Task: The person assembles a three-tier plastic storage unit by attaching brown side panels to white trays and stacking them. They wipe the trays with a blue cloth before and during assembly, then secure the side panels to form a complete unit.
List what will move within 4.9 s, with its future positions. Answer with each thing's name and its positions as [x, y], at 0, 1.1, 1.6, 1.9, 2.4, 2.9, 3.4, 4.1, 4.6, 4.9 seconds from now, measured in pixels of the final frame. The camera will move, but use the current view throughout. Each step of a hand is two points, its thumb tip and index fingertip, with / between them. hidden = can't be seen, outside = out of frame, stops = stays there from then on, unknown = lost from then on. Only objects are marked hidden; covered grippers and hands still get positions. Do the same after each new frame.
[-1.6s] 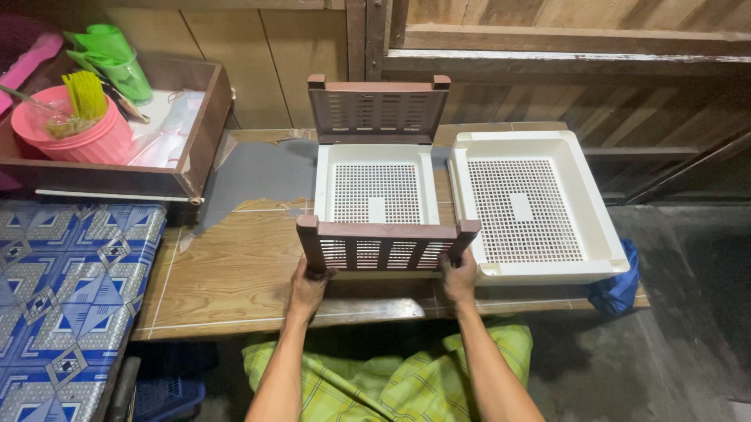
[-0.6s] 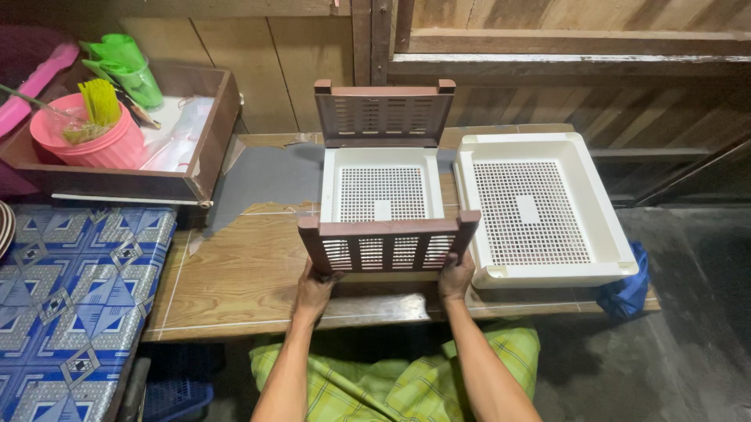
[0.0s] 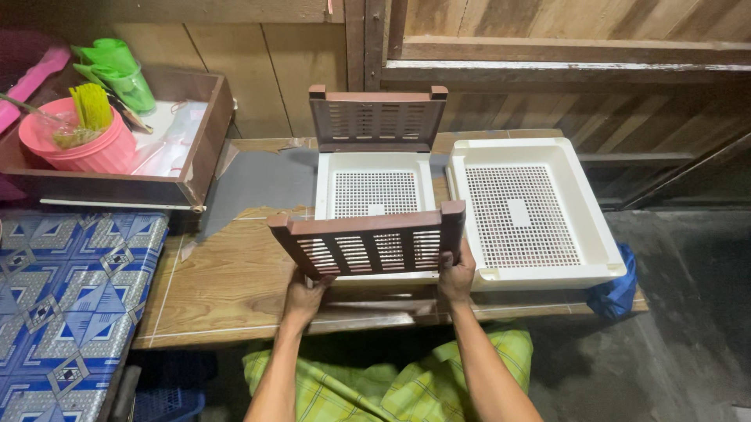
brown slotted side panel: [370, 245] [406, 229] [509, 197] [533, 209] [534, 212] [536, 214] stops
brown slotted side panel: [377, 120] [377, 120] [377, 120] [377, 120] [377, 120] [377, 120] [377, 120] [380, 143] [381, 145] [396, 152]
white mesh plastic tray: [375, 206] [375, 206] [375, 206] [375, 206] [375, 206] [375, 206] [375, 206] [353, 237] [349, 234] [344, 231]
left hand: [333, 274]/[324, 262] [375, 233]/[358, 207] [495, 231]/[473, 203] [527, 248]/[501, 219] [531, 249]/[503, 225] [526, 251]/[505, 227] [416, 286]/[405, 257] [356, 327]/[357, 289] [356, 292]/[308, 294] [318, 280]/[281, 266]
right hand: [446, 254]/[441, 238] [474, 258]/[518, 229] [562, 228]/[573, 215] [582, 225]/[590, 219] [575, 228]/[581, 227] [575, 228]/[587, 226] [435, 241]/[445, 219] [427, 170]/[455, 147] [443, 154]/[446, 144] [449, 174]/[456, 166]

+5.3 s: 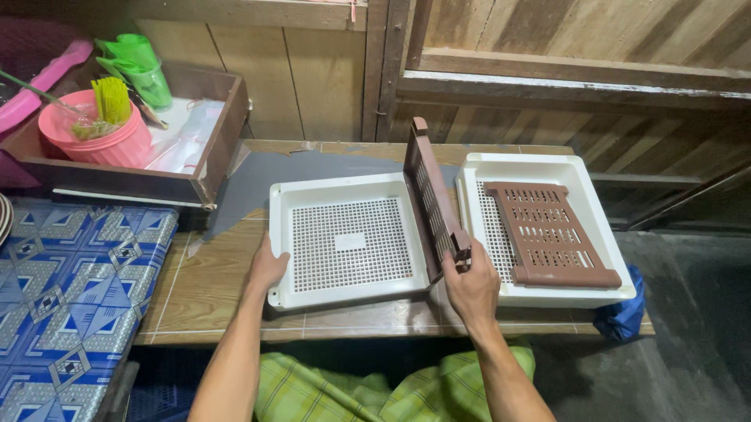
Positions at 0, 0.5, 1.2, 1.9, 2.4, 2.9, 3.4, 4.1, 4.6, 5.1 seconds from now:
brown slotted side panel: [434, 202] [440, 205] [467, 186] [431, 238] [501, 221] [561, 208] [550, 218] stops
blue cloth: [623, 312] [623, 312] [623, 312] [623, 312] [623, 312] [623, 312] [623, 312] [623, 312] [639, 289] [687, 300]
left hand: [285, 253]/[274, 228] [397, 290]/[388, 268] [423, 297]/[420, 283] [432, 256]/[429, 233] [473, 234]/[452, 208] [542, 223]/[520, 210] [534, 230]/[511, 218] [479, 250]/[465, 234] [406, 296]/[393, 273] [401, 297]/[393, 277]
right hand: [447, 252]/[461, 241] [432, 257]/[452, 246] [474, 249]/[477, 246] [443, 305]/[449, 272] [536, 266]/[553, 248] [602, 237]/[618, 228] [585, 243]/[604, 238] [661, 265]/[665, 263] [608, 303]/[652, 289] [687, 315]/[698, 312]

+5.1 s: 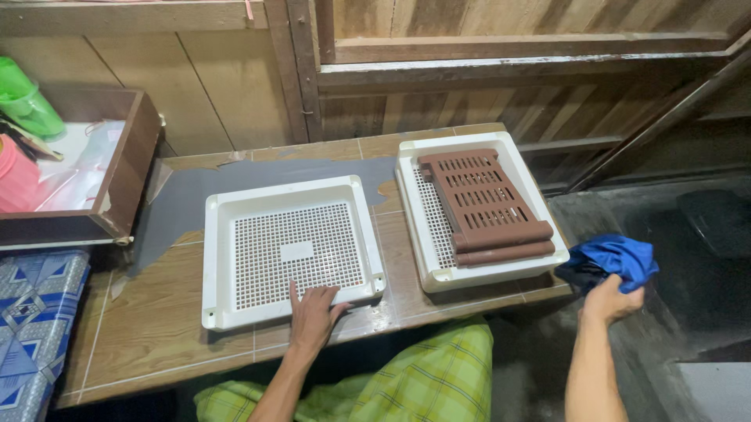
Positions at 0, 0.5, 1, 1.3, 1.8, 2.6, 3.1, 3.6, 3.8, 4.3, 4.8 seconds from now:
white mesh plastic tray: [296, 251] [310, 253] [312, 254] [318, 253] [317, 254] [314, 251] [319, 250] [321, 250] stops
blue cloth: [610, 261] [445, 252] [323, 287] [313, 285] [265, 306] [249, 298] [308, 287] [266, 300] [310, 290] [249, 294] [231, 225]
left hand: [348, 306]/[337, 287] [364, 307]/[354, 290] [227, 301]/[207, 290] [224, 287]/[237, 288] [220, 287]/[226, 283] [229, 285]/[227, 279] [250, 287]/[239, 275] [240, 282]/[234, 277] [234, 283]/[237, 278] [215, 294]/[242, 281] [227, 287]/[239, 278]
right hand: [618, 272]/[628, 268] [460, 267]/[485, 252] [342, 321]/[363, 270] [329, 301]/[343, 288] [312, 339]/[295, 310] [264, 350]/[249, 322] [342, 316]/[344, 290] [298, 346]/[284, 321] [354, 320]/[352, 295] [241, 332]/[239, 306] [231, 257]/[221, 232]

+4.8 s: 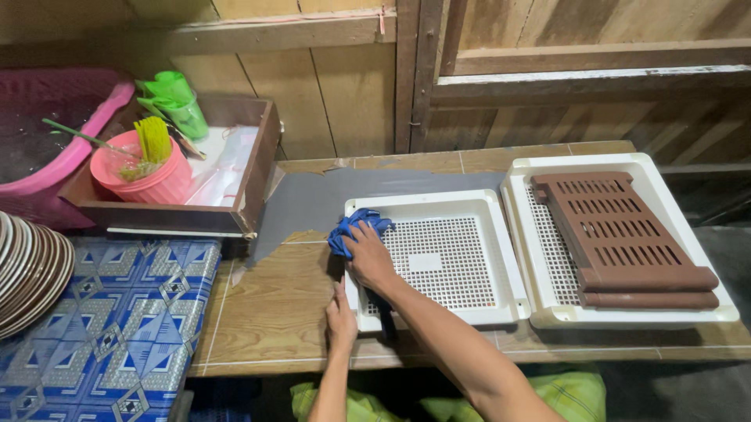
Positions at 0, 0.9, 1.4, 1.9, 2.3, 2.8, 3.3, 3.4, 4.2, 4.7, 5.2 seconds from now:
blue cloth: [357, 230] [359, 248] [374, 210] [464, 214] [438, 204] [443, 208] [479, 257] [480, 278] [423, 293] [400, 296] [445, 290]
left hand: [338, 287]/[346, 279] [332, 286]/[347, 283] [364, 293]/[349, 282] [363, 290]/[349, 278] [363, 291]/[351, 280] [362, 291]/[344, 273] [362, 279]/[345, 273] [365, 273]/[352, 272] [341, 264]/[343, 266] [342, 261]/[347, 265] [364, 265]/[355, 267]
right hand: [348, 260]/[342, 235] [349, 279]/[344, 256] [373, 216]/[364, 203] [475, 202]/[475, 195] [416, 211]/[415, 196] [431, 214]/[424, 201] [488, 276]/[481, 269] [485, 306]/[477, 296] [446, 333]/[430, 306] [401, 334]/[397, 308] [476, 328]/[471, 293]

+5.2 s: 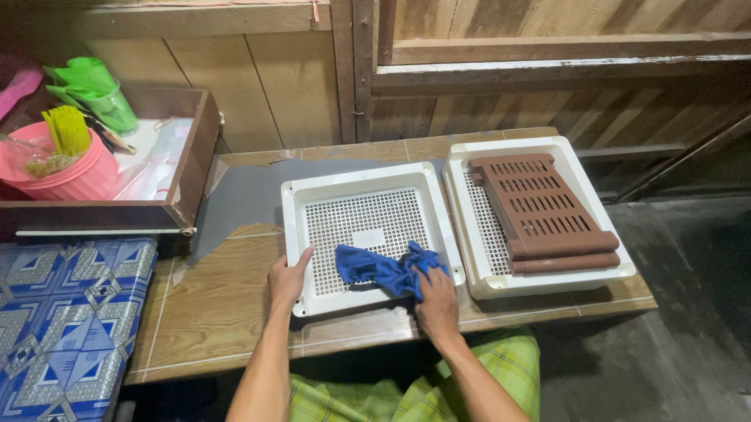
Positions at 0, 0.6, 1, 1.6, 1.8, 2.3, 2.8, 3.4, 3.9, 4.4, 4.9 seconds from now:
white mesh plastic tray: [368, 238] [370, 238] [353, 235] [369, 230] [360, 236] [357, 229] [352, 228] [355, 234] [353, 237] [348, 232] [352, 238]
blue cloth: [390, 268] [349, 274] [451, 170] [274, 210] [315, 197] [467, 185] [458, 233] [455, 259] [439, 286] [388, 289] [410, 263]
left hand: [311, 250]/[303, 254] [303, 255]/[298, 251] [297, 266]/[281, 253] [302, 278]/[283, 268] [299, 279]/[285, 270] [295, 273]/[284, 267] [287, 269]/[277, 264] [286, 265]/[280, 263] [297, 274]/[290, 280] [313, 277]/[294, 291] [330, 287]/[307, 305]
right hand: [420, 301]/[413, 269] [377, 292]/[377, 272] [450, 193]/[458, 172] [272, 232]/[258, 206] [330, 219]/[318, 189] [478, 194]/[469, 188] [446, 238]/[454, 233] [449, 274]/[460, 271] [450, 294]/[457, 277] [381, 306]/[382, 296] [413, 265]/[414, 254]

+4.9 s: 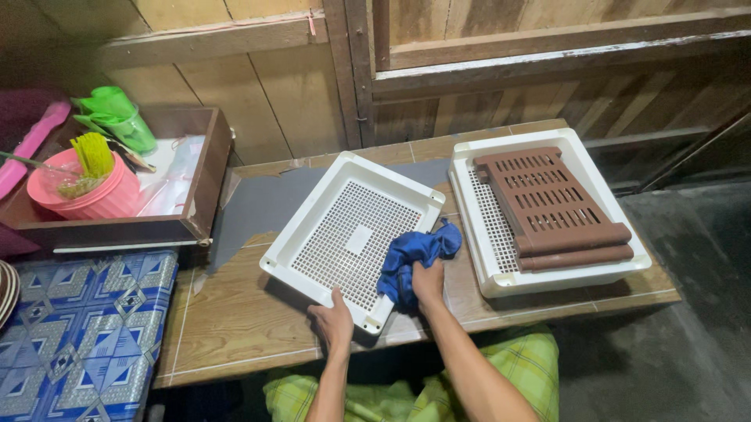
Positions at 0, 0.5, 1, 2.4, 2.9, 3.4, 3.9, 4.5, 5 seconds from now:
white mesh plastic tray: [357, 239] [352, 241] [353, 235] [377, 235] [375, 239] stops
blue cloth: [414, 260] [408, 276] [426, 309] [425, 292] [413, 296] [439, 280] [434, 281] [439, 304] [431, 299]
left hand: [337, 288]/[316, 306] [348, 291]/[330, 318] [363, 285]/[348, 310] [389, 297]/[378, 290] [389, 306]/[386, 297] [415, 318]/[401, 291] [374, 320]/[368, 291] [415, 302]/[406, 279] [386, 299]/[374, 277]
right hand: [417, 262]/[418, 251] [412, 278]/[410, 270] [424, 335]/[423, 331] [430, 299]/[432, 292] [396, 319]/[395, 311] [433, 299]/[434, 290] [426, 300]/[428, 290] [432, 329]/[437, 314] [414, 315]/[419, 307]

